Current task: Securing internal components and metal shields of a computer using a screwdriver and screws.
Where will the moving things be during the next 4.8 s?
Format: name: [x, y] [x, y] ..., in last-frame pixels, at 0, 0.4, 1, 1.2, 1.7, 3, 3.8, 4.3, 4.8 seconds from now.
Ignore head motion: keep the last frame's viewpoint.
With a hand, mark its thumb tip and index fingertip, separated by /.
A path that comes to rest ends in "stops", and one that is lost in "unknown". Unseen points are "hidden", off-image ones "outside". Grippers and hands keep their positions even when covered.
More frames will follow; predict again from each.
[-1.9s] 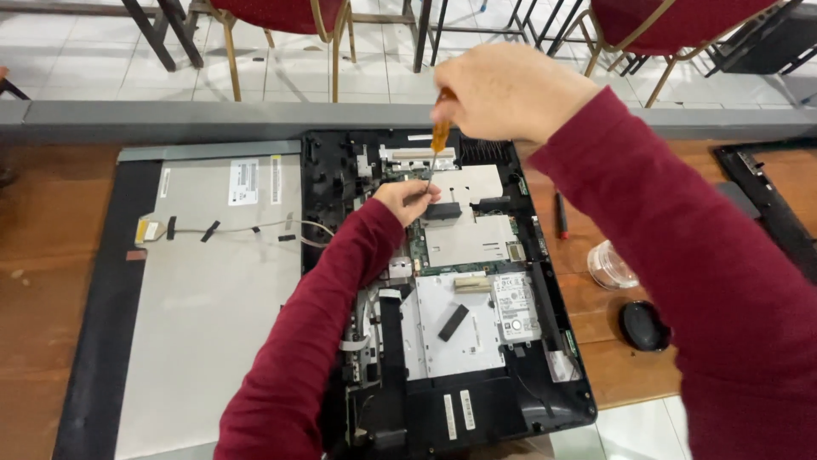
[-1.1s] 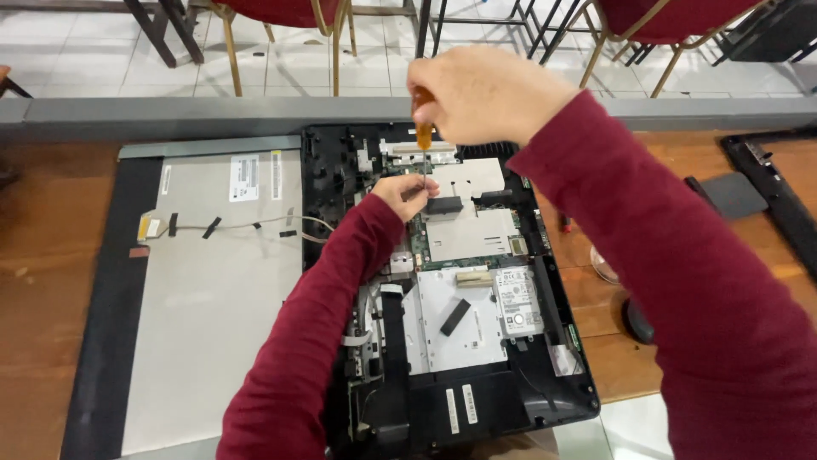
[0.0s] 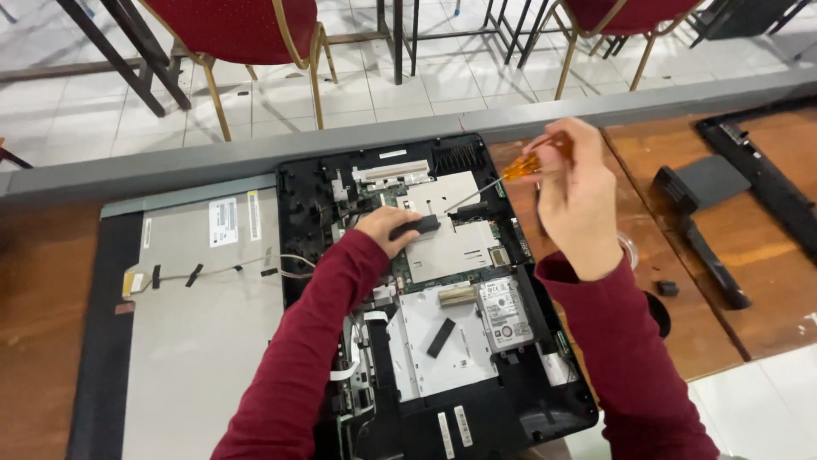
orange-handled screwdriver: [507, 175] [494, 179] [485, 175] [465, 164] [439, 157] [451, 166] [444, 177] [438, 178] [441, 172]
left hand: [417, 232]/[419, 217] [417, 233]/[420, 219] [417, 233]/[419, 220] [415, 236]/[418, 219] [415, 236]/[420, 221] [459, 185]/[458, 180] [447, 191]/[453, 190] [444, 198]/[450, 196] [440, 205]/[446, 202]
right hand: [547, 146]/[552, 129] [524, 153]/[527, 137] [502, 147]/[507, 131] [483, 139]/[465, 130] [420, 113]/[466, 133] [422, 118]/[475, 123] [432, 145]/[456, 143] [447, 142]/[435, 144] [445, 156]/[443, 138]

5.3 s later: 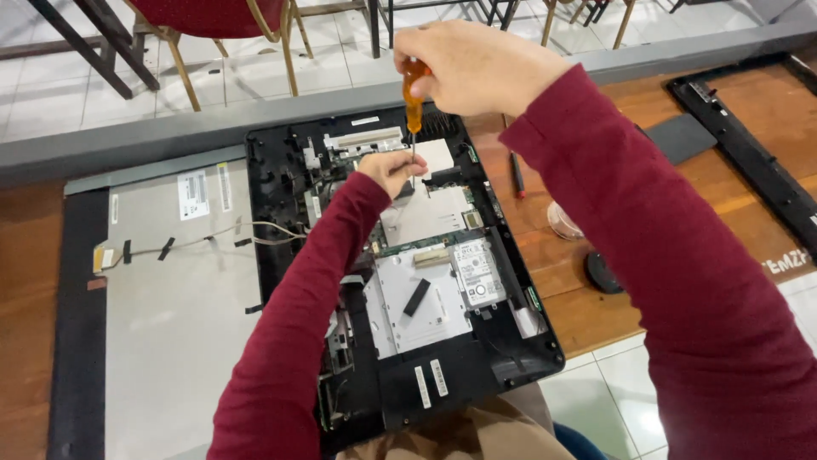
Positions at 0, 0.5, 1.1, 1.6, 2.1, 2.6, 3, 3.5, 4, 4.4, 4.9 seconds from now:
orange-handled screwdriver: [414, 126] [432, 124] [429, 117] [431, 117] [436, 126] [550, 42] [701, 296] [622, 288] [619, 257] [611, 261] [614, 263]
left hand: [421, 170]/[426, 169] [423, 167]/[432, 167] [432, 166]/[434, 165] [428, 166]/[434, 167] [433, 168]/[437, 167] [351, 207]/[341, 197] [345, 192]/[345, 182] [350, 209]/[351, 194] [350, 222]/[343, 214] [358, 222]/[342, 220] [406, 193]/[391, 182]
right hand: [414, 92]/[410, 75] [415, 83]/[423, 72] [412, 68]/[440, 87] [428, 79]/[435, 79] [418, 98]/[441, 95] outside/[642, 38] [760, 253]/[725, 251] [668, 289]/[630, 281] [663, 279]/[629, 278] [658, 280]/[627, 277] [656, 279]/[626, 277]

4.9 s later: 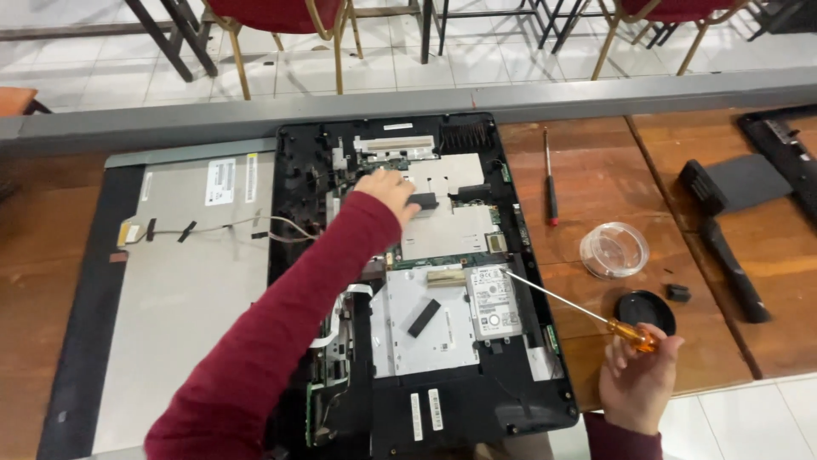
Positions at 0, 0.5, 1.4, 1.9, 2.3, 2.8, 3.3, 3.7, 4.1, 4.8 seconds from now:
orange-handled screwdriver: [614, 327] [612, 317] [569, 282] [566, 289] stops
left hand: [419, 207]/[407, 193] [429, 205]/[423, 191] [169, 224]/[178, 214] [173, 229]/[180, 219] [180, 230]/[188, 222] [192, 234]/[199, 228] [193, 235]/[201, 226] [221, 241]/[226, 229] [204, 270]/[209, 257] outside
right hand: [678, 340]/[645, 331] [671, 335]/[643, 325] [569, 316]/[586, 313] [467, 261]/[465, 234] [463, 257]/[451, 210] [488, 196]/[468, 181] [475, 207]/[466, 192] [563, 306]/[553, 277] [696, 395]/[691, 382] [669, 430]/[662, 420]

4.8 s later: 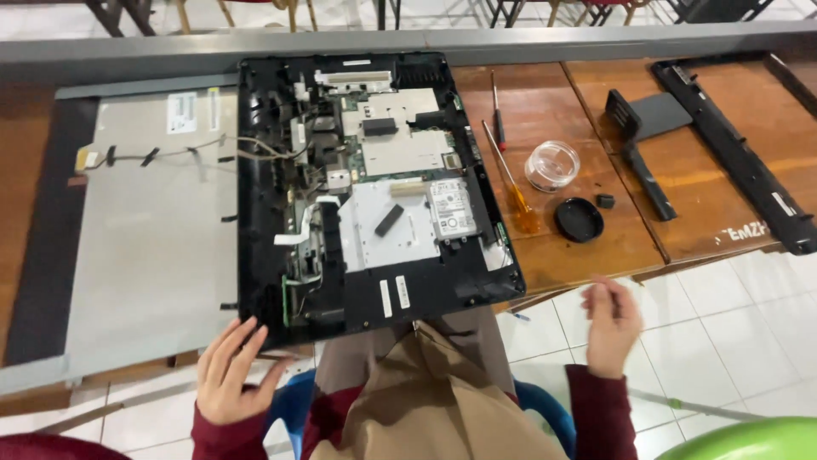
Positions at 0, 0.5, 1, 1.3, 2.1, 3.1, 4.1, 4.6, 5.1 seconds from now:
open black computer chassis: [371, 181] [371, 181] [371, 181] [371, 181] [370, 187] [379, 142] [385, 189] [386, 182] [380, 186]
left hand: [286, 357]/[263, 332] [263, 350]/[252, 340] [271, 349]/[256, 342] [270, 353]/[255, 341] [268, 362]/[242, 343] [192, 233]/[194, 236] [262, 365]/[266, 350] [163, 330]/[139, 307] [143, 322]/[131, 306]
right hand: [597, 287]/[591, 281] [525, 293]/[511, 298] [523, 277]/[523, 270] [487, 240]/[498, 229] [489, 254]/[501, 239] [572, 221]/[567, 165] [527, 250]/[520, 247] [529, 244]/[526, 248] [525, 243]/[519, 251]

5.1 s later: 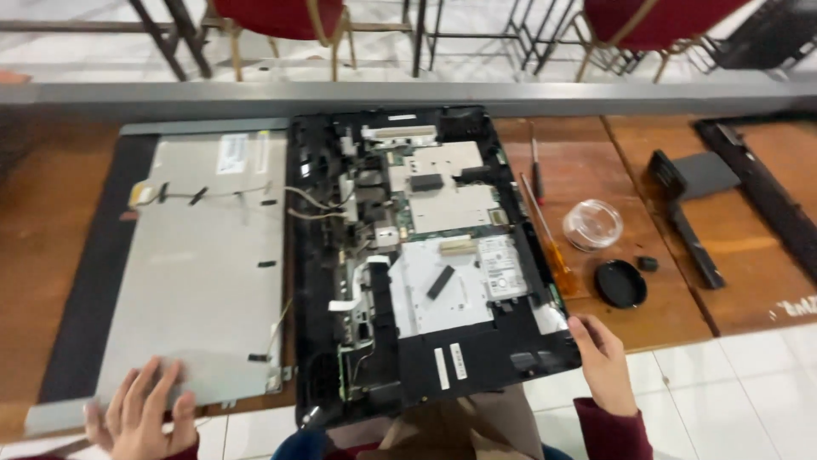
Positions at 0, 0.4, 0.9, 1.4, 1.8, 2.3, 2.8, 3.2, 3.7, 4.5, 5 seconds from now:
black foam strip: [439, 282] [439, 282] [442, 280] [460, 243] [467, 252] [468, 252] [469, 254] [469, 252] [472, 242] [459, 250] [460, 251]
left hand: [184, 384]/[173, 365] [321, 277]/[325, 274] [434, 297]/[424, 290] [448, 257]/[450, 250] [449, 268]/[454, 263] [458, 275]/[450, 267] [446, 260]/[454, 262] [454, 264]/[458, 263] [462, 261]/[457, 260] [458, 267]/[455, 259] [450, 269]/[456, 259]
right hand: [574, 319]/[566, 325] [560, 313]/[555, 304] [557, 315]/[551, 305] [558, 316]/[553, 304] [557, 316]/[553, 302] [556, 317]/[553, 304] [556, 315]/[552, 303] [556, 317]/[553, 303] [556, 317]/[553, 304] [569, 305]/[571, 289] [466, 261]/[464, 254]

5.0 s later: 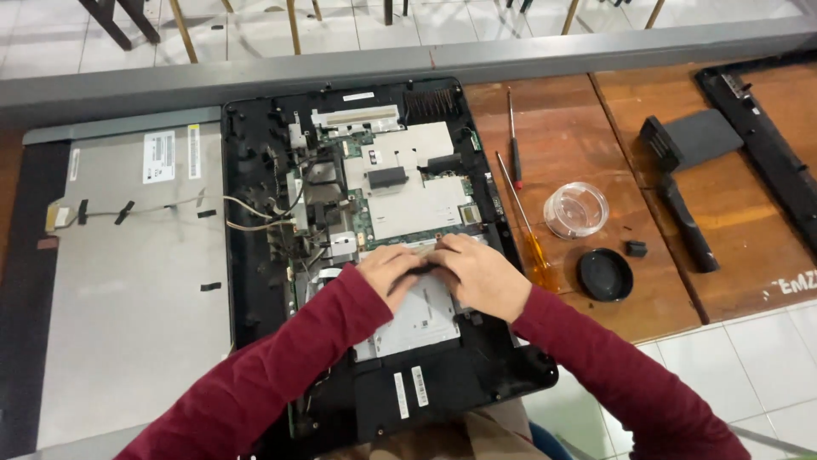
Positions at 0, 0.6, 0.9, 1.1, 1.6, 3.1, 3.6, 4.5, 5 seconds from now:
black foam strip: [420, 270] [424, 272] [423, 273] [427, 271] [423, 266] [424, 251] [427, 237] [421, 235] [423, 231]
left hand: [417, 276]/[423, 264] [416, 272]/[418, 269] [411, 273]/[409, 273] [425, 274]/[420, 277] [417, 271]/[412, 265] [411, 250]/[409, 251] [415, 246]/[412, 247] [413, 241]/[407, 241] [410, 241]/[415, 235]
right hand: [432, 271]/[430, 263] [431, 269]/[435, 266] [436, 273]/[434, 267] [441, 273]/[429, 268] [438, 269]/[430, 265] [434, 252]/[435, 252] [432, 250]/[438, 248] [431, 238]/[433, 239] [430, 235]/[436, 238]

